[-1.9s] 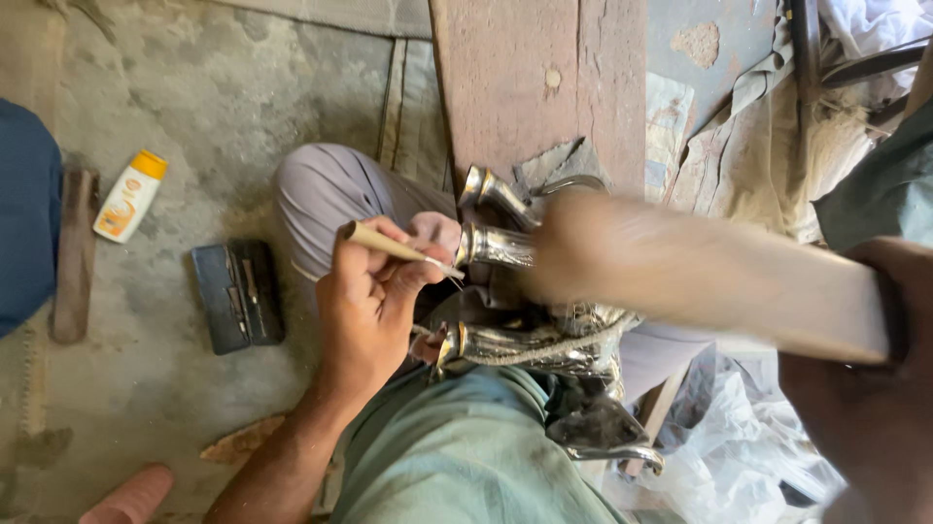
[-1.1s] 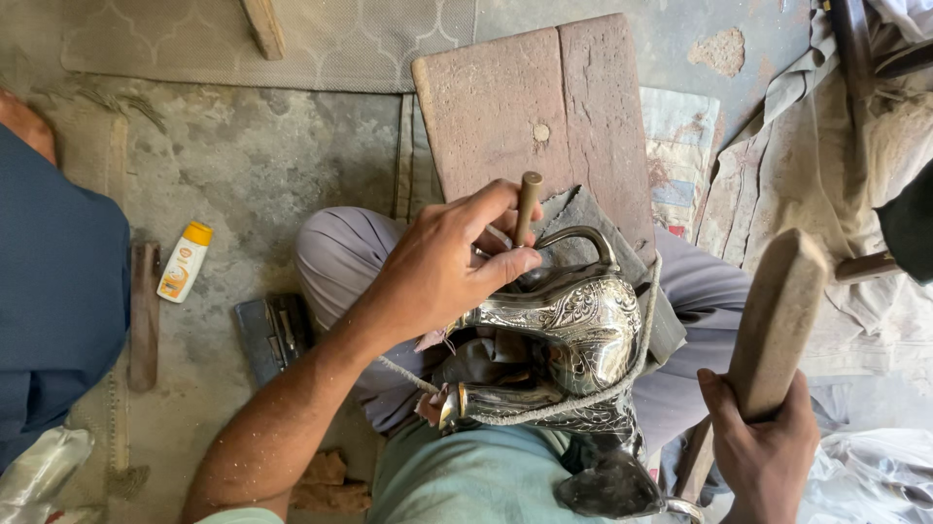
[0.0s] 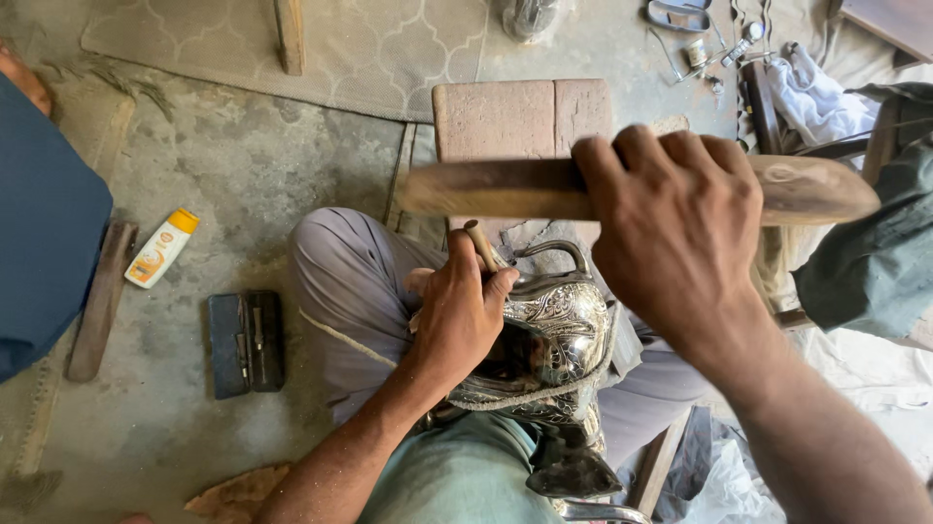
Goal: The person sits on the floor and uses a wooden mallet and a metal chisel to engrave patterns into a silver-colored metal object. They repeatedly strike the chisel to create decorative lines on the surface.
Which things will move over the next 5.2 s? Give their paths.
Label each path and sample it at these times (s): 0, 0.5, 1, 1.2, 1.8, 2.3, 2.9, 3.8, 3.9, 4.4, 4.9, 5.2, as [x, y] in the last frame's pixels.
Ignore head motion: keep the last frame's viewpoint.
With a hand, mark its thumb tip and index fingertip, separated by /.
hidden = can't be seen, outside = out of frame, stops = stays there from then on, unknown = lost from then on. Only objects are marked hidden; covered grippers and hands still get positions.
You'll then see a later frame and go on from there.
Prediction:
wooden mallet stick: [634, 191] [547, 167] [540, 170] [578, 179] [618, 202] [544, 192] [553, 190] [523, 186] [617, 204] [508, 226] [540, 196] [614, 211]
metal chisel: [484, 250] [483, 251] [481, 251] [482, 249] [484, 252] [463, 260] [462, 256] [460, 258] stops
left hand: [515, 271]/[481, 244] [514, 272]/[482, 254] [513, 271]/[483, 254] [513, 272]/[482, 255] [511, 270]/[481, 252] [499, 274]/[469, 265] [493, 272]/[467, 262] [491, 271]/[468, 264] [492, 274]/[465, 259] [482, 278]/[460, 275] [490, 274]/[465, 263] [488, 274]/[464, 264]
right hand: [623, 192]/[596, 163] [610, 188]/[591, 165] [607, 187]/[592, 163] [600, 182]/[590, 164] [607, 188]/[593, 170] [602, 222]/[573, 140] [582, 192]/[561, 173] [589, 195]/[578, 176] [591, 186]/[578, 171] [597, 228]/[578, 187] [586, 206]/[578, 172] [601, 191]/[582, 170]

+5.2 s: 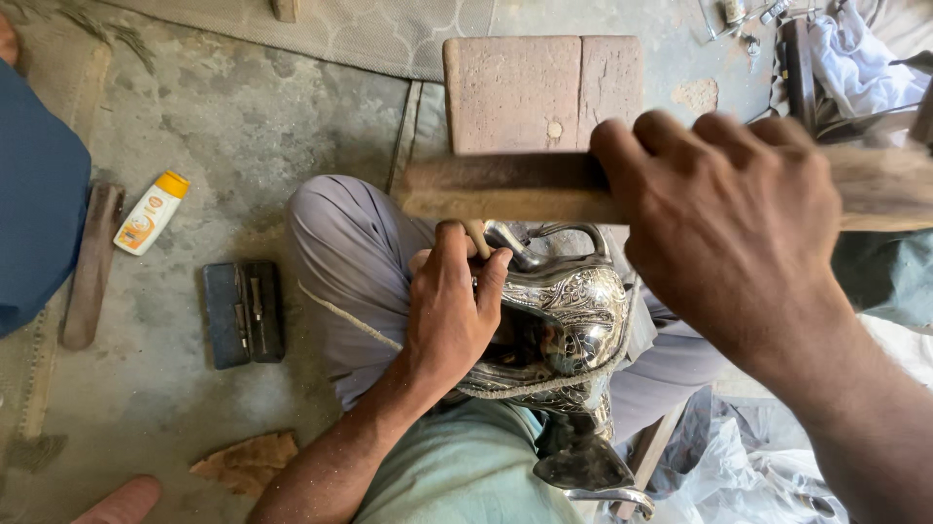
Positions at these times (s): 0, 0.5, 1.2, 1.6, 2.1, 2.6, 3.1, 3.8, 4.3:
wooden mallet stick: [656, 189] [573, 172] [655, 196] [679, 212] [839, 385] [672, 483] [648, 444] [604, 433] [615, 413]
metal chisel: [480, 242] [476, 248] [482, 247] [474, 248] [354, 245] [392, 318] [380, 294] [364, 260] hidden
engraved silver elephant figurine: [574, 345] [574, 345] [574, 345] [574, 345] [574, 345] [574, 345] [549, 374] [512, 364] hidden
thin pale rope: [532, 389] [532, 389] [532, 389] [532, 389] [532, 389] [532, 389] [518, 383] [467, 320] hidden
left hand: [508, 254]/[482, 242] [507, 259]/[483, 253] [511, 260]/[486, 254] [502, 255]/[475, 252] [395, 256]/[357, 234] [398, 343]/[405, 321] [377, 375]/[378, 343] [373, 274]/[372, 262] unknown
right hand: [642, 166]/[622, 141] [629, 171]/[617, 133] [646, 175]/[625, 153] [640, 191]/[632, 162] [762, 412]/[801, 410] [648, 497]/[639, 489] [602, 473]/[616, 464] [564, 458]/[579, 444] [594, 445]/[625, 435]

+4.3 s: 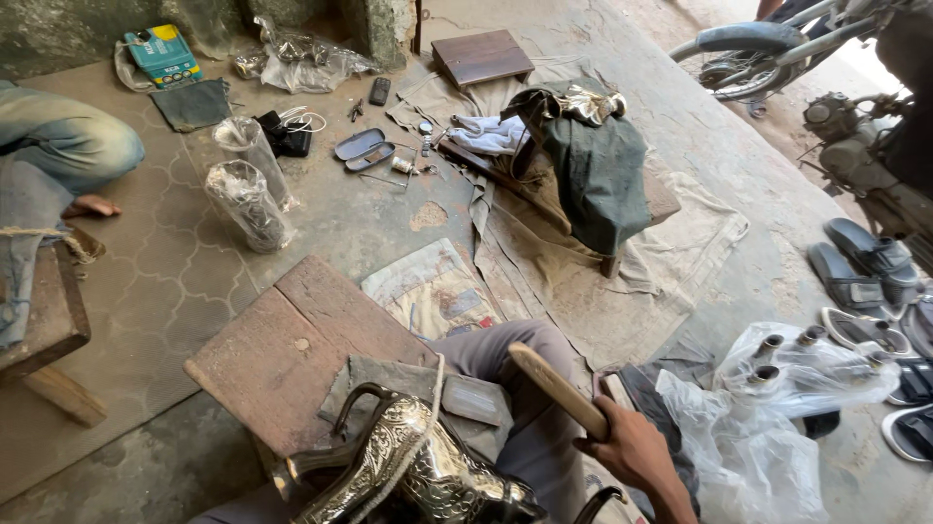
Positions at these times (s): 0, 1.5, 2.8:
wooden mallet stick: [571, 402] [547, 318] [545, 340]
right hand: [578, 442]/[595, 408] [570, 337]/[550, 303] [562, 359]/[553, 317]

